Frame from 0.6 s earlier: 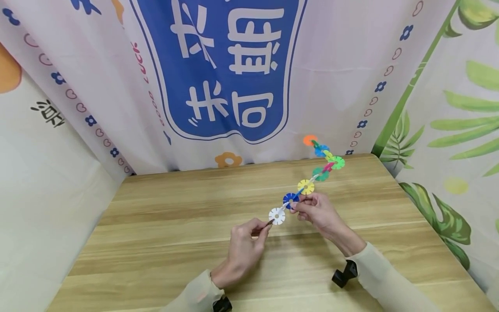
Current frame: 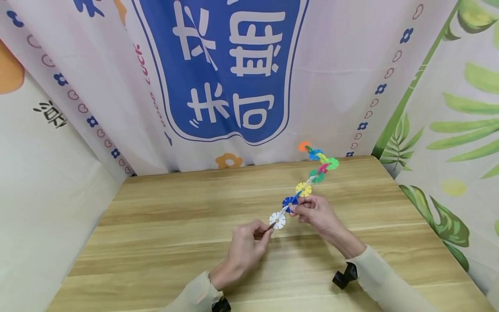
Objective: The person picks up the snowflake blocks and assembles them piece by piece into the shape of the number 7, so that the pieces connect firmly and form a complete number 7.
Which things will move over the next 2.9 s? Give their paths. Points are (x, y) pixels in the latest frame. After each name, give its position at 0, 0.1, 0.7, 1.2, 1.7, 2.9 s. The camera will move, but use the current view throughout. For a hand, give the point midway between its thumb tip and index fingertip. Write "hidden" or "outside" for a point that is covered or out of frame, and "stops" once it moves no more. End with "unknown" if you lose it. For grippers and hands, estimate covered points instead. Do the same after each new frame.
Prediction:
colorful snowflake block number 7: (304, 189) (302, 188) (285, 206) (276, 218) (277, 213) (273, 210)
left hand: (265, 230) (268, 234) (242, 197) (230, 181) (232, 183) (230, 191)
right hand: (286, 207) (286, 208) (277, 228) (271, 241) (276, 234) (269, 228)

